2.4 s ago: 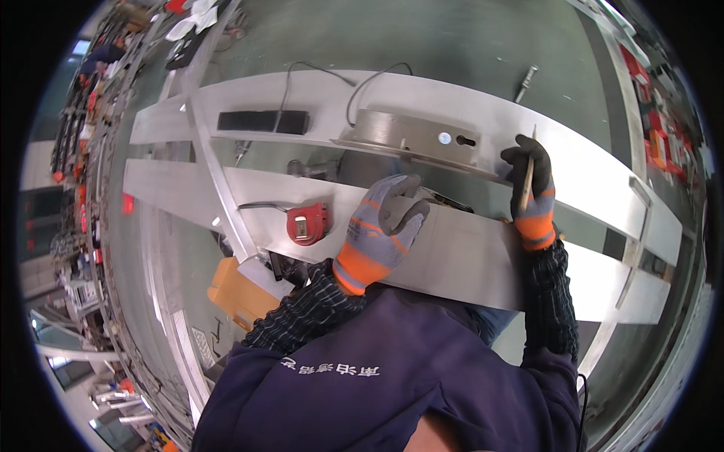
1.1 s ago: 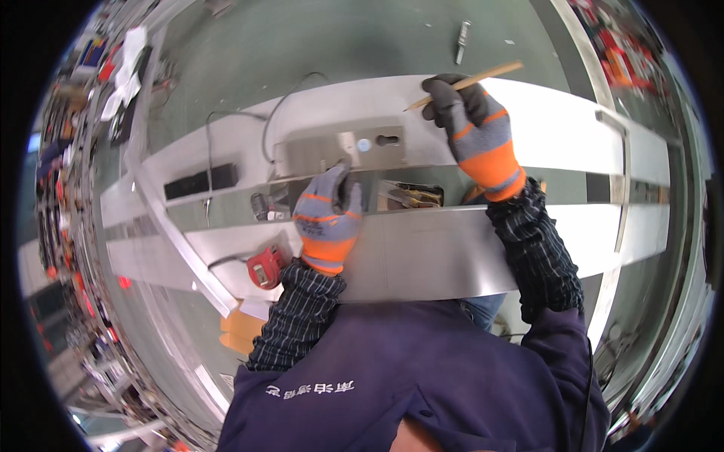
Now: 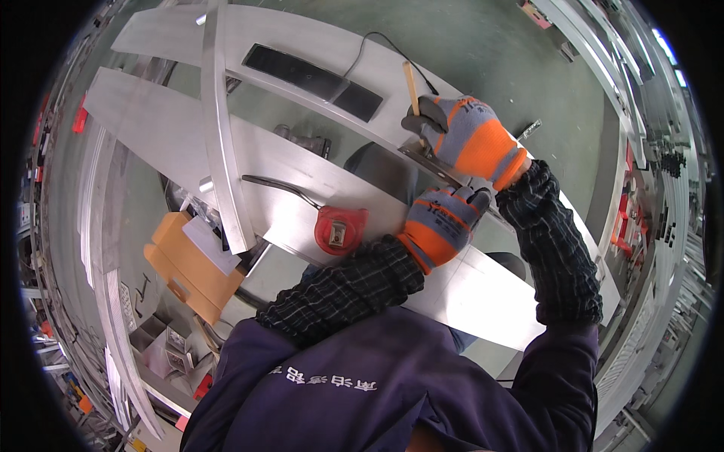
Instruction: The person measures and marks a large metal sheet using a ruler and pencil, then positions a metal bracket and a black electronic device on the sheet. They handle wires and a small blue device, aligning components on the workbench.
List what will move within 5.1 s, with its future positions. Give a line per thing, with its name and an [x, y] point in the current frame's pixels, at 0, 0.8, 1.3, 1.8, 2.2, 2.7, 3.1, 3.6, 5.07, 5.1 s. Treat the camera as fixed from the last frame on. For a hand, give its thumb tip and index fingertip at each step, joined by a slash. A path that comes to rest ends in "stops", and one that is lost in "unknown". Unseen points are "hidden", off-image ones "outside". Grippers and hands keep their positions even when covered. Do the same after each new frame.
wooden pencil: [412, 90] [535, 148] [543, 224] [531, 221] [541, 211] [544, 201] [540, 191] [537, 188] [535, 228] [535, 228]
steel mortise lock body with cable: [428, 160] [465, 167] [474, 177] stops
right hand: [411, 128]/[416, 114] [505, 149]/[499, 127] [523, 216]/[525, 200] [513, 214]/[516, 200] [522, 208]/[514, 196] [526, 201]/[517, 194] [523, 199]/[515, 191] [519, 197]/[514, 194] [517, 225]/[517, 206] [518, 225]/[517, 207]

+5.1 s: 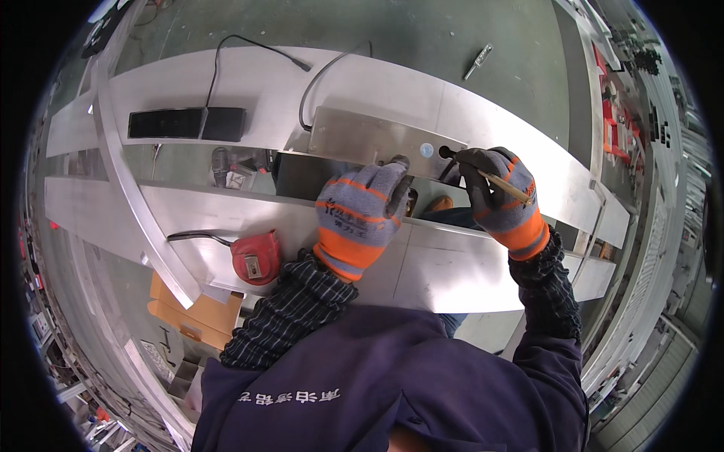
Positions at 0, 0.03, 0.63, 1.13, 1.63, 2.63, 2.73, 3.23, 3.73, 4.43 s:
wooden pencil: [493, 180] [494, 180] [494, 163] [480, 126] [484, 130] [493, 140] [483, 153] [489, 162] [531, 164] [524, 155]
left hand: [401, 193]/[402, 163] [401, 192]/[402, 163] [395, 188]/[394, 167] [397, 188]/[398, 165] [397, 188]/[397, 166] [399, 187]/[399, 164] [401, 190]/[401, 163] [396, 187]/[399, 164] [396, 182]/[396, 163] [394, 213]/[396, 190]
right hand: [470, 181]/[460, 160] [471, 180]/[461, 160] [464, 165]/[455, 149] [460, 149]/[451, 140] [462, 149]/[455, 147] [469, 163]/[460, 147] [468, 172]/[457, 149] [464, 172]/[454, 150] [519, 149]/[516, 134] [513, 137]/[514, 119]

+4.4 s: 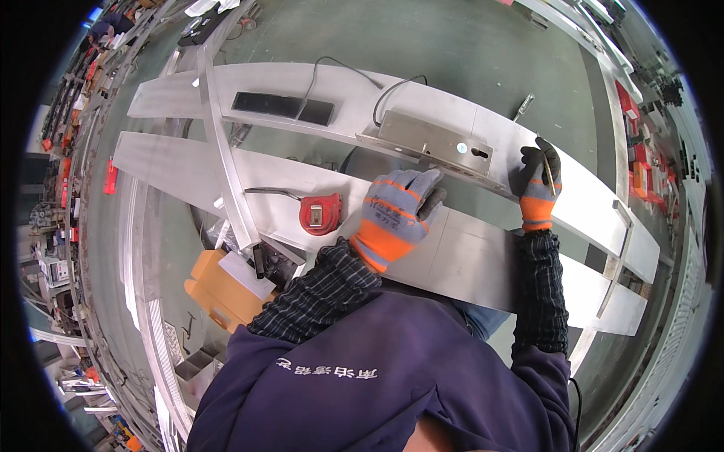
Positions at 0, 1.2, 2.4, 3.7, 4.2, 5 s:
wooden pencil: [547, 169] [541, 169] [544, 168] [582, 253] [585, 246] [595, 244]
left hand: [435, 196]/[437, 171] [424, 216]/[427, 193] [254, 135]/[228, 92] [281, 193]/[268, 152] [185, 231]/[180, 224] [290, 258]/[274, 258]
right hand: [537, 154]/[537, 140] [532, 154]/[530, 143] [533, 157]/[533, 145] [580, 242]/[588, 227] [581, 234]/[587, 219] [592, 236]/[596, 224]

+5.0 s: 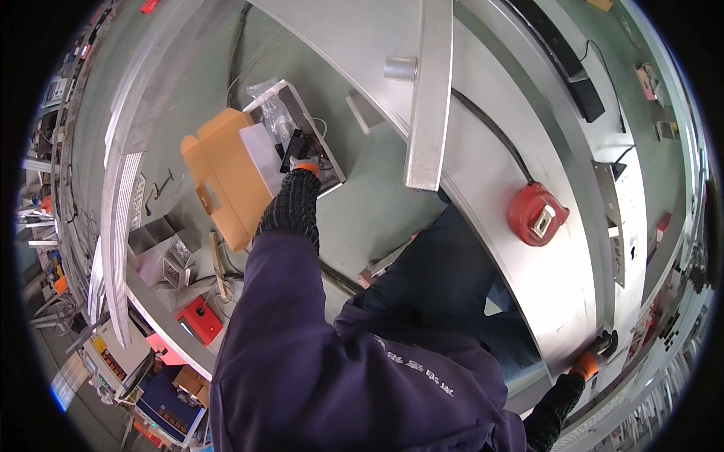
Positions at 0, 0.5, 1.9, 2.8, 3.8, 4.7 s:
wooden pencil: [604, 346] [605, 345] [598, 363] [629, 287] [632, 297] [623, 308]
small blue and black device with wires: [296, 149] [294, 152] [609, 327] [630, 299] [635, 303] [619, 301]
left hand: [322, 161]/[303, 151] [275, 152]/[278, 160] [579, 263]/[563, 269] [606, 284]/[595, 263] [602, 274]/[594, 261] [633, 128]/[626, 105]
right hand: [607, 340]/[613, 332] [608, 338]/[615, 332] [590, 354]/[623, 345] [629, 281]/[633, 269] [615, 297]/[635, 286] [605, 298]/[628, 295]

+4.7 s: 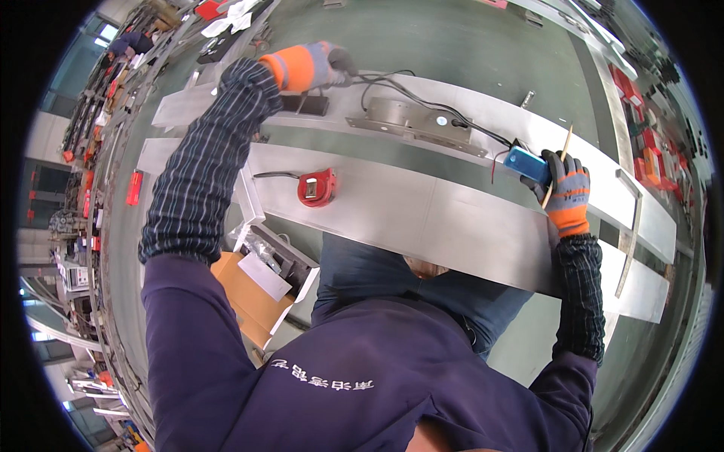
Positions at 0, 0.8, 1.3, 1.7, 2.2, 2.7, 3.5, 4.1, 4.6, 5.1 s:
wooden pencil: [558, 167] [558, 176] [569, 187] [400, 263] [384, 251] [468, 124] [467, 122] [481, 130] stops
small blue and black device with wires: [527, 166] [528, 171] [541, 166] [352, 267] [285, 284] [295, 278] stops
left hand: [350, 80]/[348, 73] [375, 68]/[372, 60] [373, 77]/[383, 58] [363, 317]/[344, 222] [285, 290]/[293, 285] [293, 279]/[290, 272] [298, 283]/[300, 270] [271, 232]/[272, 200] [276, 189]/[271, 157] [297, 120]/[299, 88]
right hand: [531, 181]/[547, 153] [532, 189]/[546, 162] [541, 185]/[561, 164] [376, 306]/[375, 247] [366, 257]/[358, 227] [441, 149]/[451, 103] [449, 147]/[452, 103] [459, 151]/[465, 108] stops

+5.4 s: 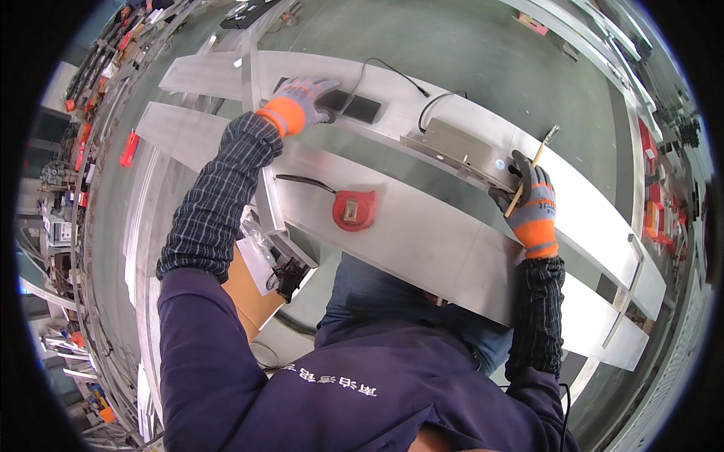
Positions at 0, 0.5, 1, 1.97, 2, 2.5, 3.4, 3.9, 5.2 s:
wooden pencil: [525, 179] [512, 170] [561, 180] [347, 362] [332, 363] [461, 289] [485, 255] [478, 186] [480, 147]
steel mortise lock body with cable: [466, 153] [463, 150] [519, 131] [260, 373] [250, 373] [235, 289] [297, 256] [288, 267] [288, 267]
long metal handle bar: [252, 96] [252, 96] [252, 96] [252, 96] [252, 96] [252, 96] [252, 96] [252, 96] [290, 9]
left hand: [325, 117]/[333, 83] [323, 124]/[327, 77] [310, 171]/[308, 111] [210, 371]/[200, 348] [201, 380]/[183, 349] [220, 271]/[214, 270] [299, 257]/[286, 256] [203, 179]/[191, 167] [246, 85]/[232, 57]
right hand: [494, 192]/[513, 153] [486, 188]/[501, 149] [533, 180]/[553, 152] [338, 397]/[310, 348] [324, 397]/[297, 349] [432, 277]/[429, 252] [465, 256]/[479, 226] [453, 182]/[461, 155] [461, 143]/[467, 123]

